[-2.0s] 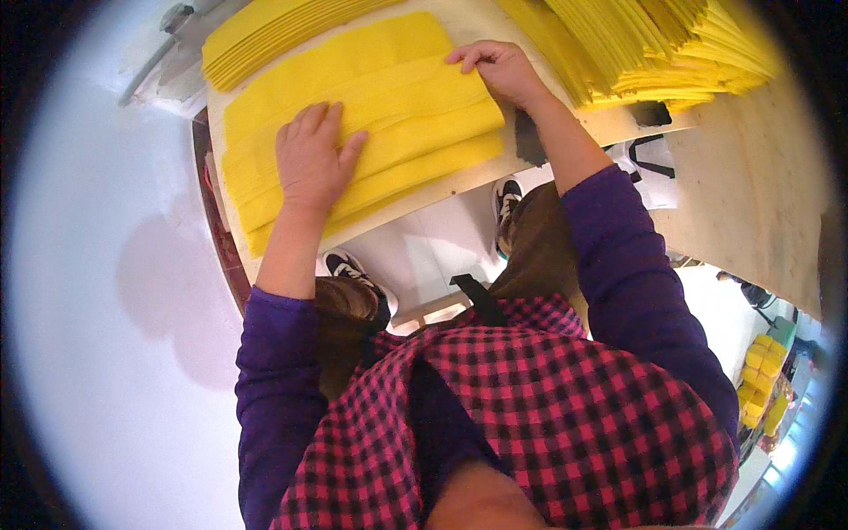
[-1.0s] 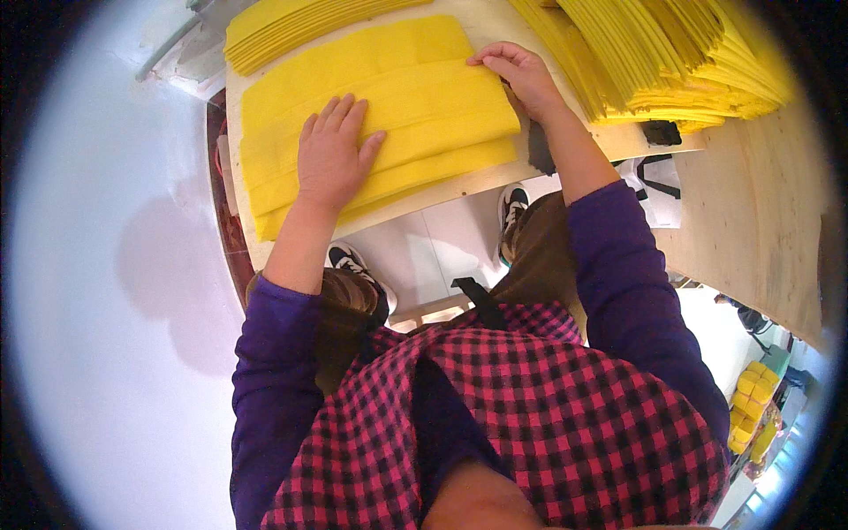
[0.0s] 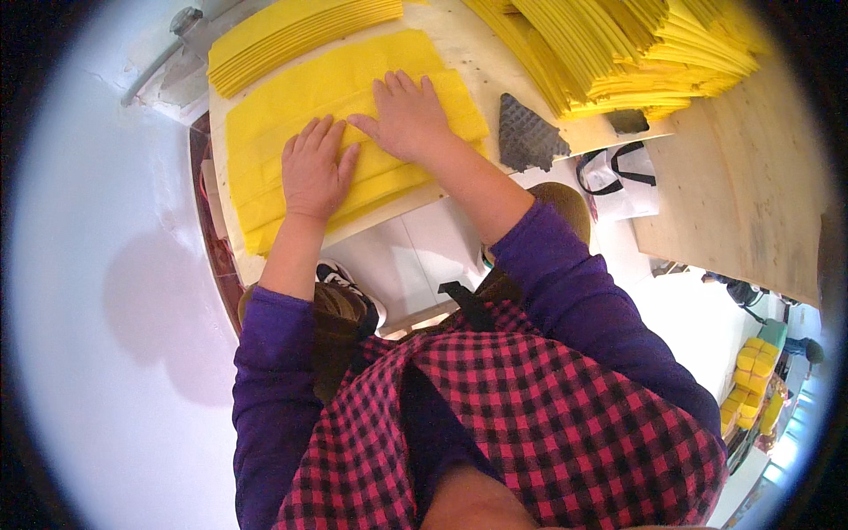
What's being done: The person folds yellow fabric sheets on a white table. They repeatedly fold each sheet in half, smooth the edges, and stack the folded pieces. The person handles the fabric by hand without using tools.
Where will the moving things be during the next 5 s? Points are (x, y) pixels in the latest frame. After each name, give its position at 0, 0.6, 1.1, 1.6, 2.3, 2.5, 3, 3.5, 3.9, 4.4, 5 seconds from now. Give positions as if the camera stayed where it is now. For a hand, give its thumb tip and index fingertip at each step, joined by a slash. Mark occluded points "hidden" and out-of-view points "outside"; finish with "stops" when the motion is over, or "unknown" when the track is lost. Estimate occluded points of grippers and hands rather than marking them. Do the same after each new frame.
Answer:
folded yellow fabric sheet: (347, 115) (337, 115) (340, 116) (348, 115) (343, 111) (343, 114) (345, 113) (343, 113) (339, 112) (344, 113) (293, 55)
left hand: (355, 146)/(339, 122) (345, 124)/(326, 101) (349, 133)/(324, 105) (348, 136)/(325, 107) (302, 145)/(259, 137) unknown
right hand: (354, 118)/(382, 80) (364, 125)/(386, 83) (353, 128)/(380, 85) (346, 129)/(384, 85) (383, 109)/(427, 74) (319, 123)/(359, 75) (374, 118)/(411, 77) unknown

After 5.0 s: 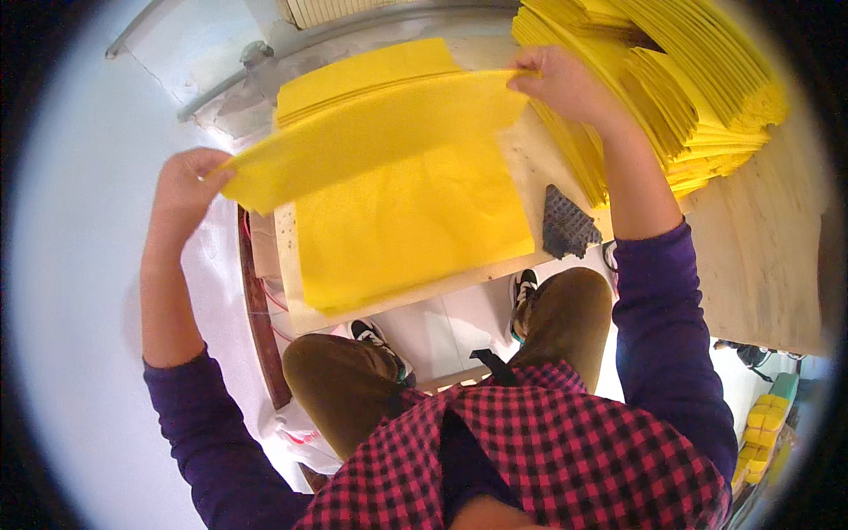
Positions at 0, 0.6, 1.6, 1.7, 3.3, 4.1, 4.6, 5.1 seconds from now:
folded yellow fabric sheet: (374, 129) (353, 34) (366, 72) (366, 72) (366, 81) stops
left hand: (227, 174)/(226, 167) (243, 59)/(244, 57) (278, 122)/(284, 110) (278, 122)/(284, 110) (431, 529)/(479, 502) (480, 358)/(477, 341) (518, 473)/(530, 440) (223, 316)/(222, 279)
right hand: (514, 87)/(515, 76) (476, 1)/outside (455, 73)/(449, 65) (455, 73)/(449, 65) (806, 218)/(757, 106) (770, 206)/(730, 139) unknown

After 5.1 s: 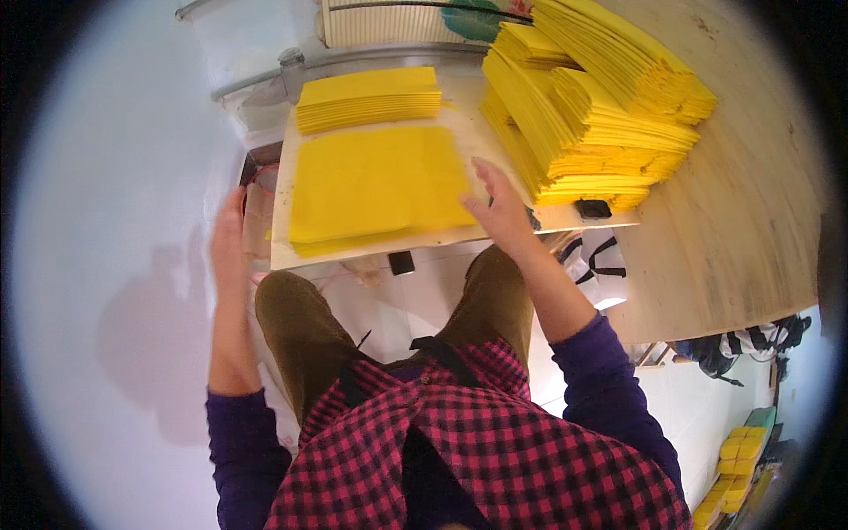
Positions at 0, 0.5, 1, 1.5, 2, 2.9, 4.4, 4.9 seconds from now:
left hand: (232, 206)/(237, 190) (302, 215)/(294, 208) (325, 209)/(323, 205) (321, 192)/(319, 188) (314, 199)/(313, 193) (305, 197)/(307, 192) (293, 192)/(297, 187) (303, 206)/(311, 194)
right hand: (458, 194)/(476, 163) (452, 223)/(463, 183) (438, 189)/(440, 183) (438, 176)/(440, 170) (443, 172)/(446, 170) (447, 180)/(450, 177) (449, 166)/(452, 162) (491, 226)/(493, 213)

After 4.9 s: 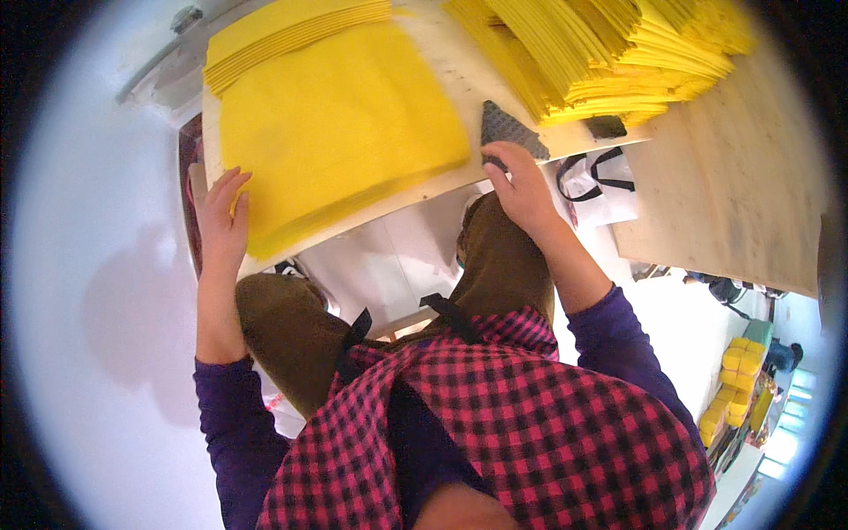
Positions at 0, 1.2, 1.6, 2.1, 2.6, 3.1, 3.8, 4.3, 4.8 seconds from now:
yellow fabric sheet: (331, 119) (331, 119) (331, 119) (331, 119) (331, 119) (331, 119) (339, 103) stops
left hand: (240, 195)/(245, 176) (223, 195)/(219, 178) (211, 194)/(209, 185) (209, 200)/(201, 189) (220, 199)/(213, 185) (231, 198)/(222, 177) (339, 125)/(338, 96) unknown
right hand: (489, 165)/(489, 146) (471, 168)/(472, 163) (473, 164)/(475, 166) (465, 170)/(464, 165) (473, 128)/(472, 119) (451, 115)/(456, 101) (453, 113)/(458, 100) (456, 112)/(459, 100) (435, 163)/(443, 111)

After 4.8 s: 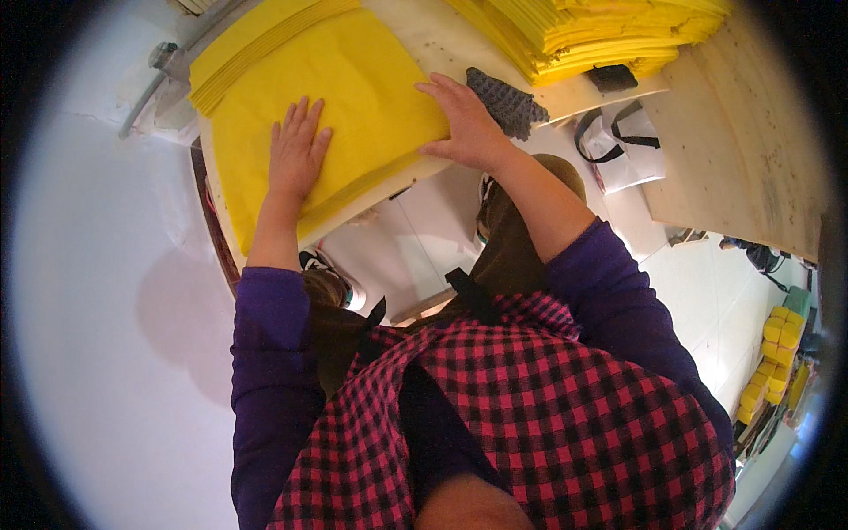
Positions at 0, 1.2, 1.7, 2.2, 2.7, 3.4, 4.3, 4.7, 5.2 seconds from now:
left hand: (329, 130)/(318, 101) (328, 128)/(317, 99) (335, 119)/(334, 86) (375, 128)/(374, 95) (378, 130)/(374, 95) (381, 127)/(374, 92) (388, 130)/(386, 96) stops
right hand: (425, 143)/(422, 87) (438, 129)/(444, 121) (446, 110)/(451, 106) (475, 116)/(478, 89) (468, 104)/(471, 73) (436, 98)/(435, 81) (435, 115)/(434, 90) (437, 110)/(437, 88) (442, 101)/(436, 85)

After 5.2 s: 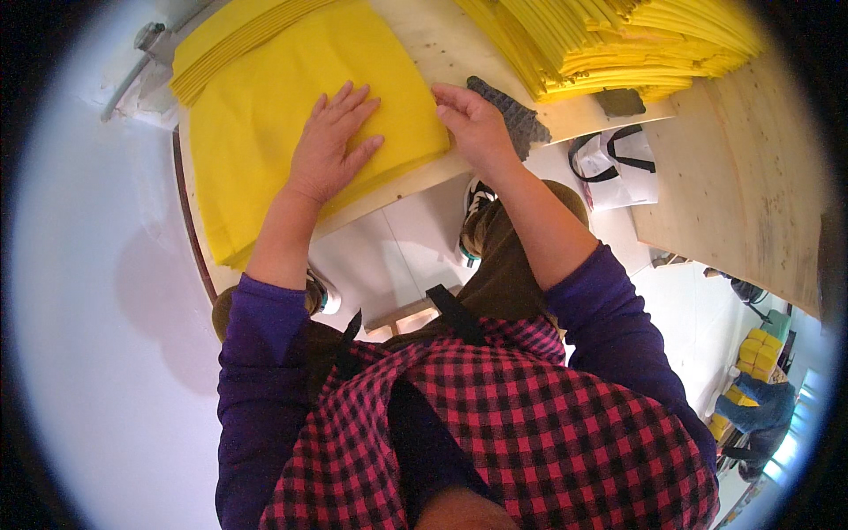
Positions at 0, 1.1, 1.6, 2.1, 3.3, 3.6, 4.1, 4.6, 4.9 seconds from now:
right hand: (438, 109)/(433, 90) (430, 125)/(435, 95) (430, 128)/(433, 96) (429, 128)/(431, 97) (429, 118)/(437, 95) (426, 113)/(437, 85) (421, 104)/(419, 93) (429, 101)/(431, 74) (431, 131)/(424, 93)

